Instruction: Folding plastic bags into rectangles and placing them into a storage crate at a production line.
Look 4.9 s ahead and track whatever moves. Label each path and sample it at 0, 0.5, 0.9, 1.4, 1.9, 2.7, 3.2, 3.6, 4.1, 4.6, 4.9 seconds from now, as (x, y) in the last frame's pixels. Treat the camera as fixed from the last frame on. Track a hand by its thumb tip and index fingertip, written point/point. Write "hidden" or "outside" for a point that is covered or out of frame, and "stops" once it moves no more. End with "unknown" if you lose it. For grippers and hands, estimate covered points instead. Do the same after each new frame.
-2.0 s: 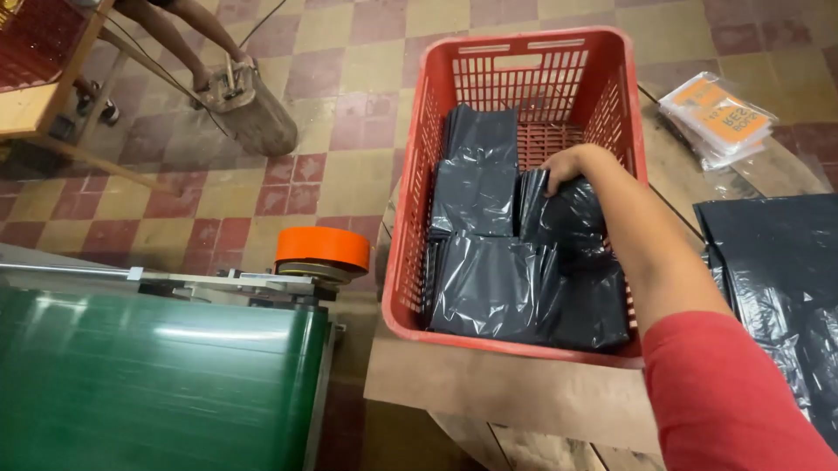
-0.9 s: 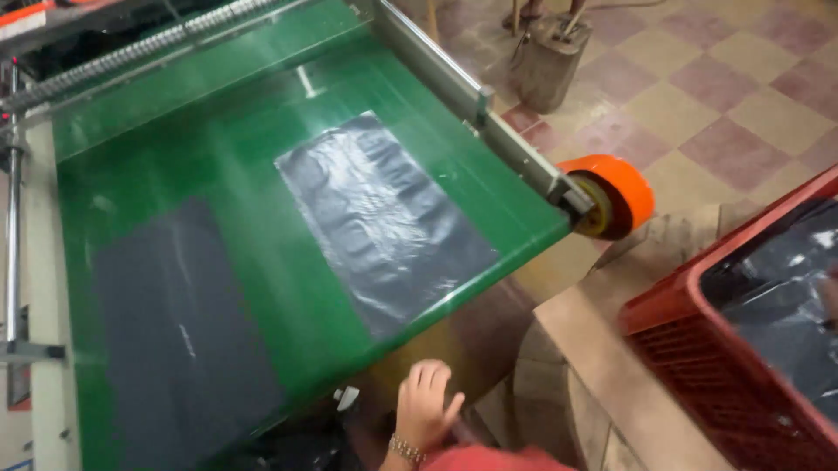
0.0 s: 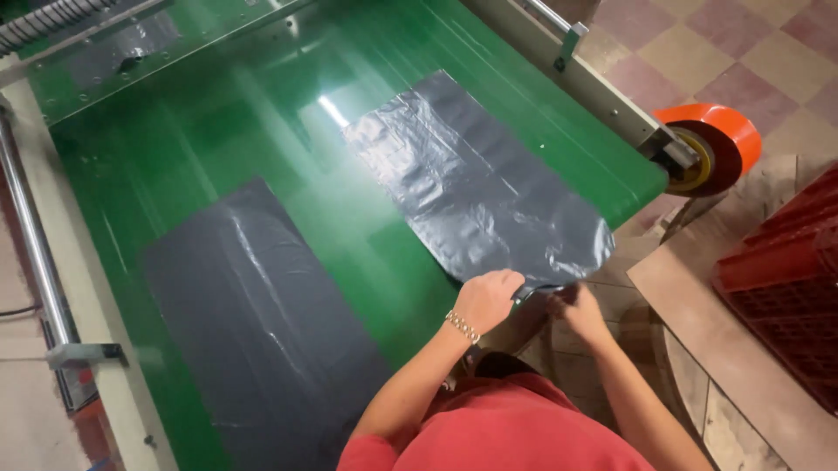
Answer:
black plastic bag: (478, 196) (464, 201) (448, 196) (448, 195) (450, 207) (474, 204) (459, 205) (487, 214) (492, 203) (480, 210) (480, 210)
left hand: (511, 290)/(519, 285) (445, 236)/(439, 232) (375, 180)/(358, 176) (404, 177)/(386, 163) (361, 207)/(399, 195) (461, 213)/(443, 187) (433, 265)/(429, 266) (455, 209)/(463, 231) (461, 211)/(445, 205) (382, 427)/(353, 384) outside/(274, 448)
right hand: (541, 300)/(541, 300) (554, 213)/(557, 199) (477, 139)/(483, 121) (454, 139)/(453, 122) (500, 180)/(494, 173) (436, 222)/(429, 185) (469, 246)/(454, 215) (500, 252)/(485, 240) (527, 224)/(524, 220) (403, 399)/(353, 383) (384, 405)/(338, 408)

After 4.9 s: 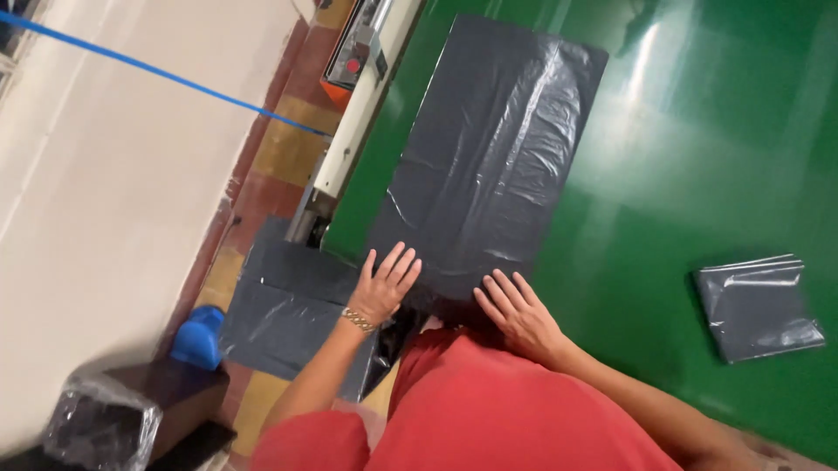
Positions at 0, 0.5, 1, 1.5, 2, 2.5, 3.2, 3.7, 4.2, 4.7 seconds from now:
black plastic bag: (759, 309) (759, 309) (759, 309) (759, 309) (759, 309) (759, 309) (759, 309) (759, 309) (759, 309) (740, 316)
black plastic bag: (487, 170) (498, 129) (513, 125) (508, 131) (488, 150) (497, 140) (502, 205) (515, 206) (734, 305) (730, 304)
left hand: (402, 285)/(424, 266) (425, 89)/(423, 81) (478, 25)/(473, 19) (507, 82)/(513, 83) (416, 92)/(420, 93) (437, 152)/(432, 155) (479, 182)/(473, 186) (513, 192)/(501, 182) (754, 278)/(733, 265) (766, 286)/(746, 272)
right hand: (500, 328)/(478, 293) (566, 157)/(565, 166) (587, 55)/(607, 57) (577, 72)/(588, 60) (543, 182)/(535, 171) (514, 187)/(511, 152) (524, 226)/(514, 221) (530, 225)/(530, 217) (787, 349)/outside (793, 351)/outside

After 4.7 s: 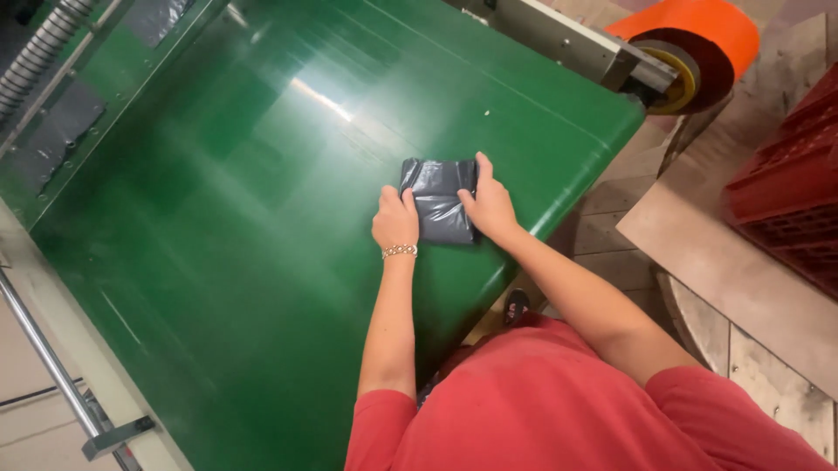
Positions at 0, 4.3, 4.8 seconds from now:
left hand: (409, 190)/(396, 199) (301, 380)/(296, 376) (300, 380)/(294, 378)

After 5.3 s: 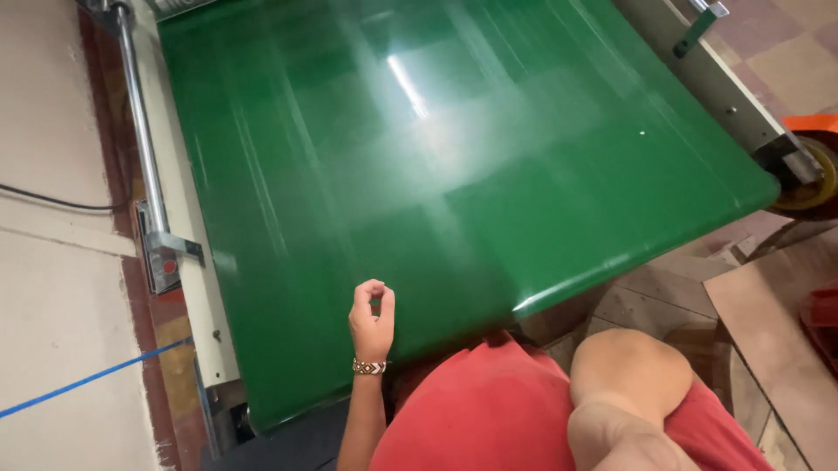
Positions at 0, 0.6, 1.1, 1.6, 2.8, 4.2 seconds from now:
black plastic bag: hidden outside outside (617, 125) (524, 146) (553, 166)
left hand: (386, 292)/(382, 287) (469, 284)/(467, 274) (549, 302)/(541, 269) (545, 301)/(567, 263) (439, 144)/(431, 146) (481, 200)/(470, 179)
right hand: outside/(719, 457) (640, 231)/(637, 205) (622, 224)/(630, 210) (637, 227)/(669, 220) (537, 124)/(563, 103) (596, 180)/(575, 169)

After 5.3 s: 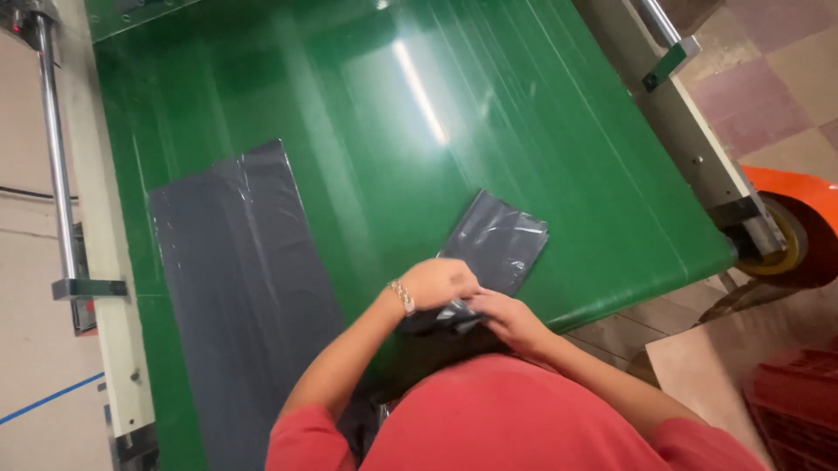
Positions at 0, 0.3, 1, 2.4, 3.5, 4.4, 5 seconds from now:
black plastic bag: (249, 307) (249, 307) (249, 307) (263, 233) (244, 265) (266, 287) (310, 285)
left hand: (473, 280)/(468, 290) (464, 234)/(458, 241) (414, 372)/(382, 330) (169, 203)/(157, 200) (137, 269)/(171, 263) (246, 365)/(241, 364) (268, 294)/(260, 301)
right hand: (477, 315)/(466, 307) (519, 261)/(510, 258) (439, 355)/(426, 330) (279, 164)/(287, 143) (293, 264)/(279, 264) (252, 359)/(235, 347) (321, 296)/(318, 297)

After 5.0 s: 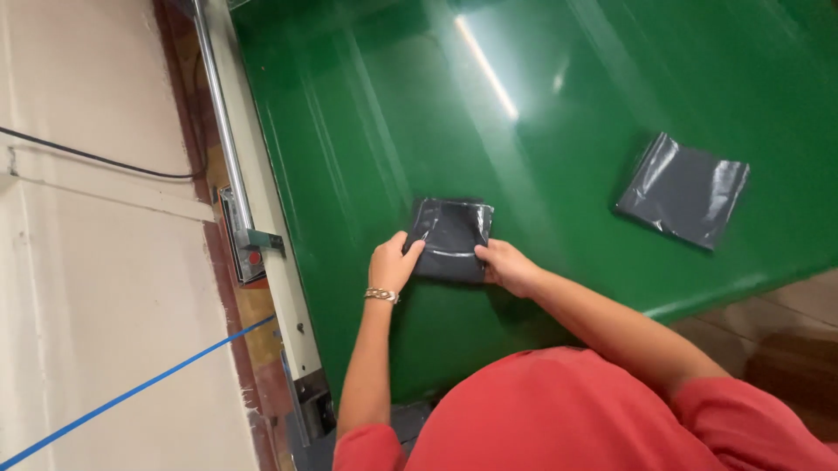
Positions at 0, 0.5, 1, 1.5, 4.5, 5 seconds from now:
black plastic bag: (450, 239) (504, 245) (716, 201) (716, 192) hidden hidden
left hand: (421, 245)/(410, 252) (473, 248)/(465, 246) (658, 176)/(644, 167) (664, 179)/(645, 156) (690, 294)/(690, 287) (543, 322)/(543, 312)
right hand: (470, 248)/(464, 250) (520, 251)/(524, 233) (727, 201)/(789, 171) (690, 208)/(729, 167) unknown

